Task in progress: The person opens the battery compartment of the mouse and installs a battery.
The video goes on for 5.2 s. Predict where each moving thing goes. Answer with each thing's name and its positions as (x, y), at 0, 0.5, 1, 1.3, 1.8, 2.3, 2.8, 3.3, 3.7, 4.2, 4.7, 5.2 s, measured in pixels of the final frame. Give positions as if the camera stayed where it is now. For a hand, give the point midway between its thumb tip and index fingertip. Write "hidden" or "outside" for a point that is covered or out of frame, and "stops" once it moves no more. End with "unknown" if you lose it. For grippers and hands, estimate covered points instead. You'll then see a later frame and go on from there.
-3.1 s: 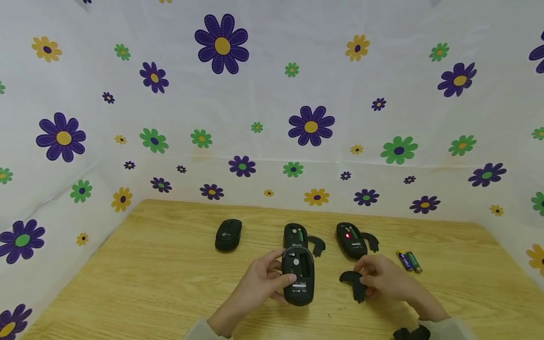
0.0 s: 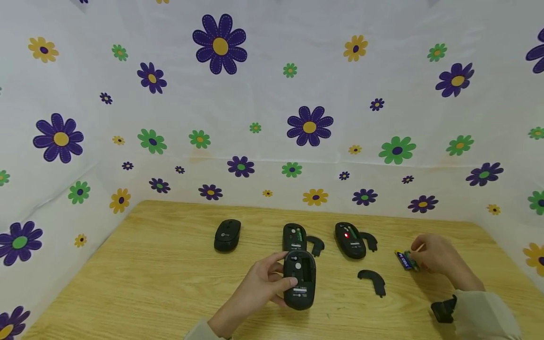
black wireless mouse: (299, 280) (300, 280) (299, 279) (300, 279) (301, 281) (301, 281) (302, 283) (303, 283) (305, 284) (305, 284) stops
green battery: hidden hidden (418, 252) (417, 248) (408, 241) (392, 241) (376, 244) (361, 246) (352, 249) (340, 257) (336, 257) (321, 267)

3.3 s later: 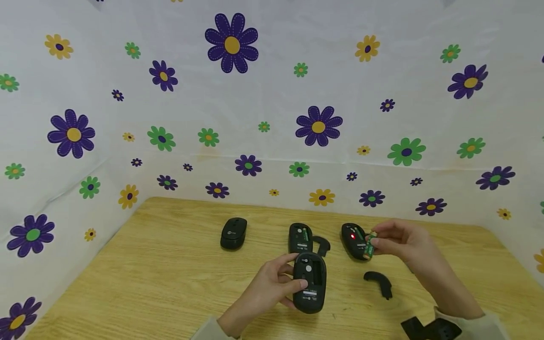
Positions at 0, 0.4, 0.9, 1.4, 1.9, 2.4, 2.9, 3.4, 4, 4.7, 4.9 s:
green battery: (370, 246) (360, 250) (349, 257) (344, 258) (329, 267) (324, 271) (323, 274) stops
right hand: (369, 234) (360, 237) (348, 244) (346, 245) (329, 254) (324, 255) (319, 262) (319, 253) (314, 255) stops

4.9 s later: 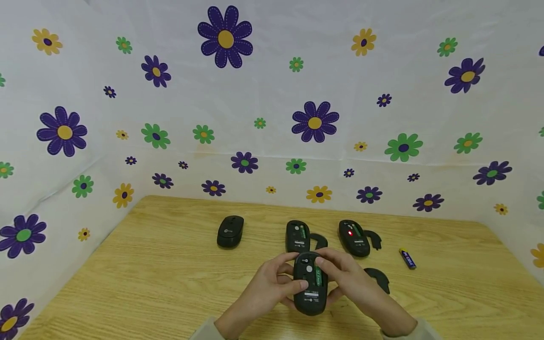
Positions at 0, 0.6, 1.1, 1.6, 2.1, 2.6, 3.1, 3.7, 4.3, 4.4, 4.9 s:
black wireless mouse: (310, 283) (310, 284) (311, 286) (311, 287) (310, 285) (311, 284) (326, 284) (338, 279) (349, 280) (351, 282) (358, 282)
green battery: (319, 274) (319, 275) (320, 276) (321, 278) (319, 276) (319, 274) (333, 273) (344, 268) (354, 270) (355, 271) (364, 273)
left hand: (305, 263) (306, 264) (306, 265) (307, 266) (306, 265) (307, 264) (318, 267) (327, 267) (338, 271) (340, 272) (351, 275)
right hand: (310, 254) (310, 255) (311, 257) (312, 258) (310, 260) (312, 260) (327, 260) (344, 258) (356, 263) (356, 264) (363, 265)

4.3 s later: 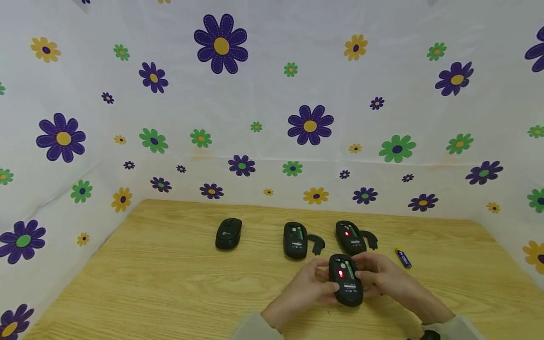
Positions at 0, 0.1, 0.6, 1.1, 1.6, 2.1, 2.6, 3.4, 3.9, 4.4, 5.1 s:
black wireless mouse: (345, 280) (347, 281) (354, 282) (366, 282) stops
green battery: (350, 270) (351, 271) (360, 273) (370, 272) stops
left hand: (335, 271) (337, 272) (347, 275) (357, 276) (352, 277) (326, 269) (291, 252) (249, 234) (227, 226) (217, 225) (219, 224)
right hand: (352, 263) (353, 264) (359, 265) (370, 265) (376, 259) (363, 248) (336, 240) (296, 235) (271, 233) (255, 234) (246, 226)

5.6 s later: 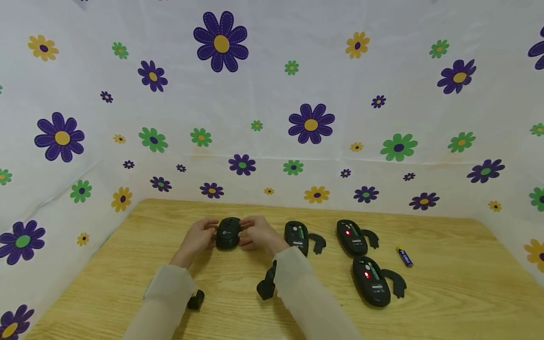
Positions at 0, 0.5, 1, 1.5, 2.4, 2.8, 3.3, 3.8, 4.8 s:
black wireless mouse: (228, 233) (231, 232) (229, 232) (231, 232) (252, 242) (262, 244) (275, 251) (288, 265) (305, 285)
black battery cover: hidden hidden hidden hidden (254, 229) (265, 228) (278, 233) (292, 244) (308, 262)
left hand: (219, 224) (222, 232) (223, 233) (231, 232) (250, 238) (259, 235) (270, 239) (282, 249) (298, 264)
right hand: (241, 227) (242, 229) (242, 229) (244, 230) (261, 236) (269, 236) (282, 234) (294, 244) (307, 262)

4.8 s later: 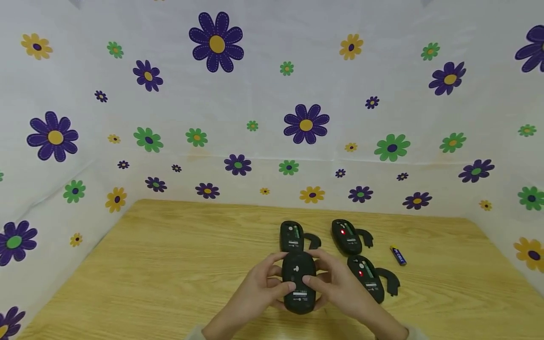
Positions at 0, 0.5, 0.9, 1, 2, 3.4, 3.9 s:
black wireless mouse: (299, 282) (299, 284) (300, 287) (301, 287) (297, 283) (284, 270) (284, 272)
black battery cover: (303, 261) (304, 258) (304, 254) (305, 255) (317, 245) (323, 277) (319, 281)
left hand: (294, 263) (294, 266) (295, 268) (295, 268) (292, 264) (279, 253) (279, 254)
right hand: (302, 261) (302, 262) (303, 259) (305, 256) (322, 246) (322, 271) (329, 264)

